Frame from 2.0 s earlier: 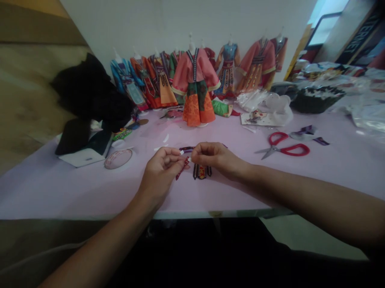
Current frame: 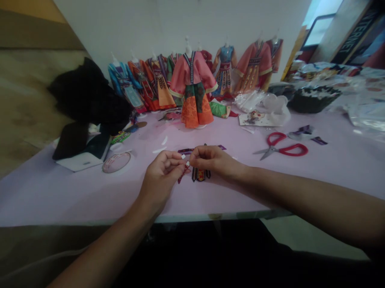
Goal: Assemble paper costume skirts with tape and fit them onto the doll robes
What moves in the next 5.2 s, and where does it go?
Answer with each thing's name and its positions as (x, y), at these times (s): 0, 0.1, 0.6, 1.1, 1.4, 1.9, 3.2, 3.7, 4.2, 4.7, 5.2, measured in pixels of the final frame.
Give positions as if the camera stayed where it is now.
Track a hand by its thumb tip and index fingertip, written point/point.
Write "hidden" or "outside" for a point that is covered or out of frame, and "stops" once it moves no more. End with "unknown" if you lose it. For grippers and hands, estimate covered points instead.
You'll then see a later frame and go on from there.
right hand: (188, 165)/(193, 164) (188, 165)/(193, 164) (189, 166)/(193, 165) (188, 167)/(191, 166) (189, 164)/(192, 162) (188, 166)/(191, 165) (190, 167)/(191, 166) (188, 168)/(190, 167) (189, 166)/(190, 165) (191, 169)/(191, 168) (194, 170)/(193, 169)

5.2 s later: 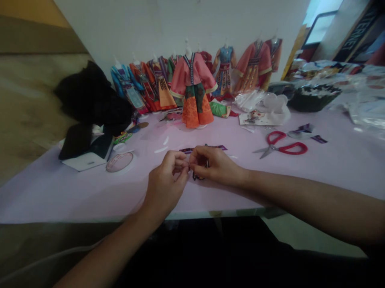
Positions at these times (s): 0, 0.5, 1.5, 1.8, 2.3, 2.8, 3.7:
small red patterned paper strip: (187, 167) (187, 166) (186, 167) hidden hidden hidden (116, 141)
left hand: (189, 167)/(187, 160) (189, 168)/(186, 160) (186, 169)/(187, 158) (187, 169)/(188, 158) (187, 169)/(188, 159) (186, 169)/(188, 160) (110, 140)/(104, 127)
right hand: (194, 169)/(193, 168) (194, 170)/(193, 170) (194, 170)/(194, 169) (193, 170)/(193, 169) (194, 170)/(194, 170) (194, 171)/(193, 171) (111, 129)/(95, 123)

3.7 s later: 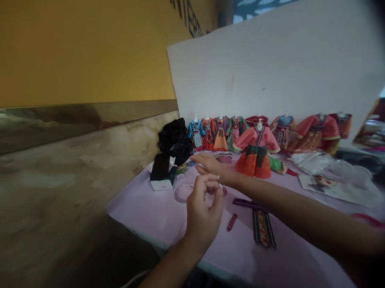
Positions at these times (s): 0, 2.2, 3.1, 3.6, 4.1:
small red patterned paper strip: (224, 191) (199, 179) (194, 176) stops
left hand: (218, 189)/(218, 180) (199, 185)/(196, 173) (194, 180)/(193, 171) stops
right hand: (197, 168)/(188, 162) (170, 166)/(165, 161) (170, 160)/(159, 160) (167, 166)/(156, 167) (175, 167)/(164, 170)

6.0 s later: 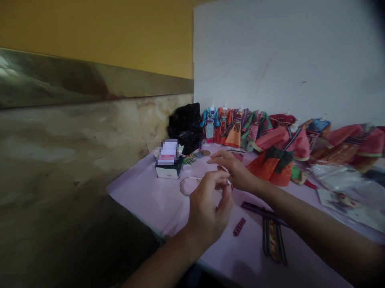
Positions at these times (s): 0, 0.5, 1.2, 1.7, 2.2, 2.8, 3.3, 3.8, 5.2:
small red patterned paper strip: (230, 185) (231, 187) (237, 194) (239, 193) (242, 194) (241, 193) (240, 196) (239, 195) (242, 202)
left hand: (226, 187)/(230, 178) (225, 184)/(226, 179) (232, 192)/(235, 187) (234, 195)/(241, 187) (237, 196)/(242, 189) (235, 193)/(234, 184) (236, 192)/(232, 182) (234, 194)/(233, 183) (237, 198)/(243, 187)
right hand: (219, 168)/(207, 165) (240, 179)/(228, 173) (241, 202)/(241, 202) (243, 200)/(243, 200) (246, 197)/(247, 199) (246, 196)/(249, 197) (245, 196)/(244, 197) (244, 199)/(245, 199) (245, 204)/(249, 205)

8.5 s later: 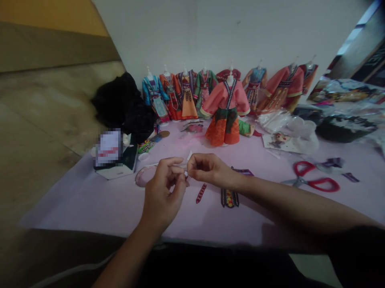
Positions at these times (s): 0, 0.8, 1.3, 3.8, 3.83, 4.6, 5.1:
small red patterned paper strip: (186, 178) (187, 179) (187, 178) (223, 164) (225, 165) (245, 178) (219, 163)
small white square of tape: hidden hidden hidden (219, 152) (221, 153) (240, 164) (212, 149)
left hand: (184, 175)/(183, 163) (183, 176)/(185, 166) (183, 175)/(182, 165) (223, 163)/(215, 156) (226, 164)/(218, 157) (250, 180)/(237, 167) (221, 163)/(209, 152)
right hand: (190, 177)/(193, 175) (189, 179)/(191, 178) (188, 178)/(191, 174) (373, 105)/(360, 105) (367, 107)/(356, 107) (255, 183)/(252, 178) (245, 169)/(242, 169)

